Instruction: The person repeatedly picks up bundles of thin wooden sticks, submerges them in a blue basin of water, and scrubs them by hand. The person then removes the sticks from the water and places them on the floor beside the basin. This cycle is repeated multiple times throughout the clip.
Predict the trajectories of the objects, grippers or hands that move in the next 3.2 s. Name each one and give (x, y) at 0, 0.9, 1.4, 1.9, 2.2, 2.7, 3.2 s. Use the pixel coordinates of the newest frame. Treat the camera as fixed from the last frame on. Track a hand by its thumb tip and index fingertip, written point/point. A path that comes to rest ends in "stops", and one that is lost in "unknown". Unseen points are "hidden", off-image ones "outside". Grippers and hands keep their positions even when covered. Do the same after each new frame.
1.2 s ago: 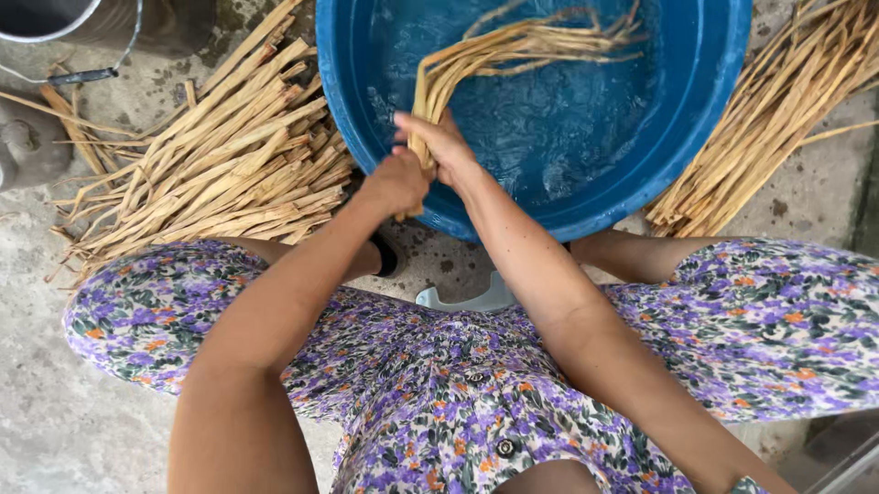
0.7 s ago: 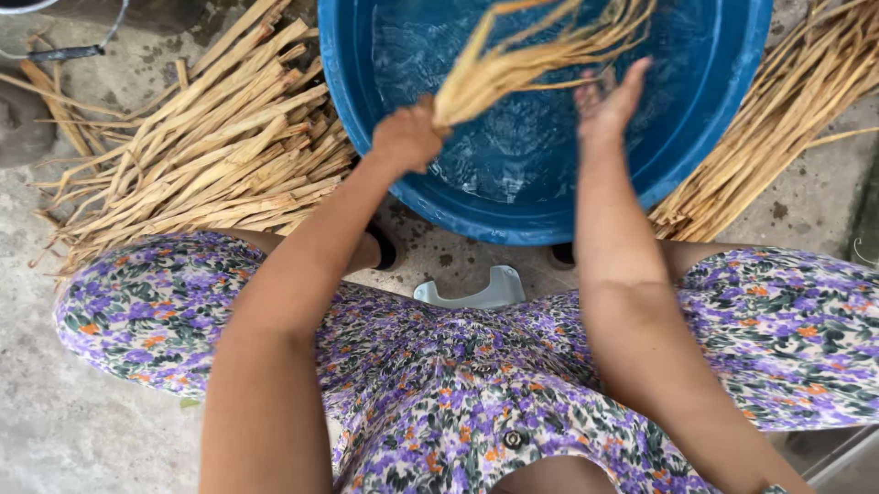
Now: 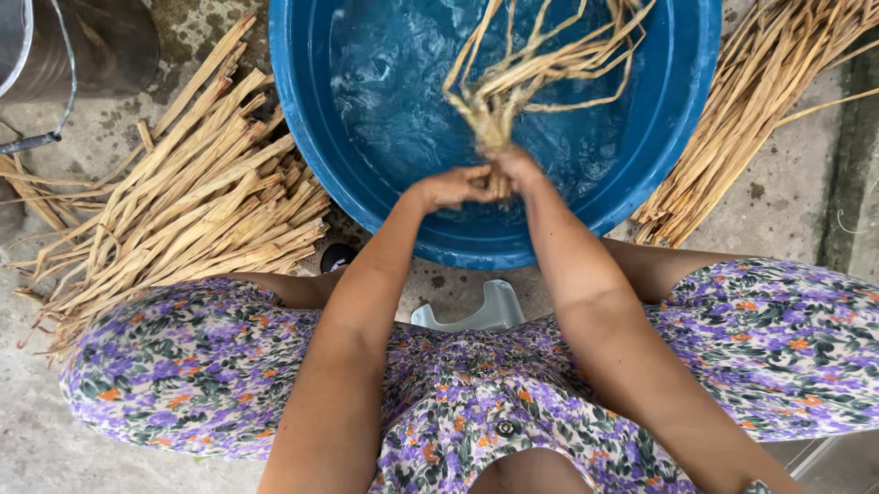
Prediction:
bundle of thin tan sticks: (511, 82) (469, 128) (545, 34) (722, 158) (702, 151) hidden hidden
left hand: (493, 195)/(491, 166) (477, 74)/(479, 78) unknown
right hand: (480, 130)/(470, 141) (542, 199)/(545, 182) (798, 153)/(818, 142) (690, 166)/(700, 175) (664, 165)/(688, 177) (689, 194)/(719, 179) (753, 116)/(775, 87)

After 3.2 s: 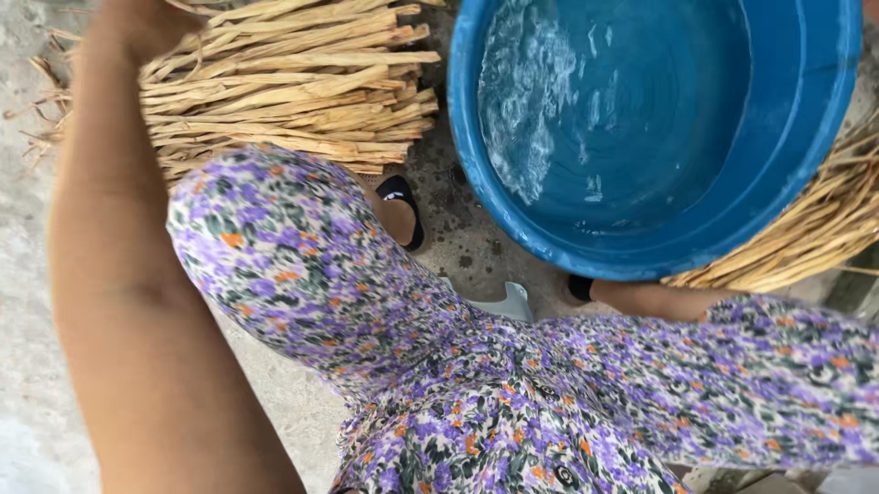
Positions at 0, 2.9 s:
left hand: (209, 51)/(182, 3) (584, 54)/(610, 17)
right hand: (776, 248)/(798, 234) (621, 147)/(658, 125)

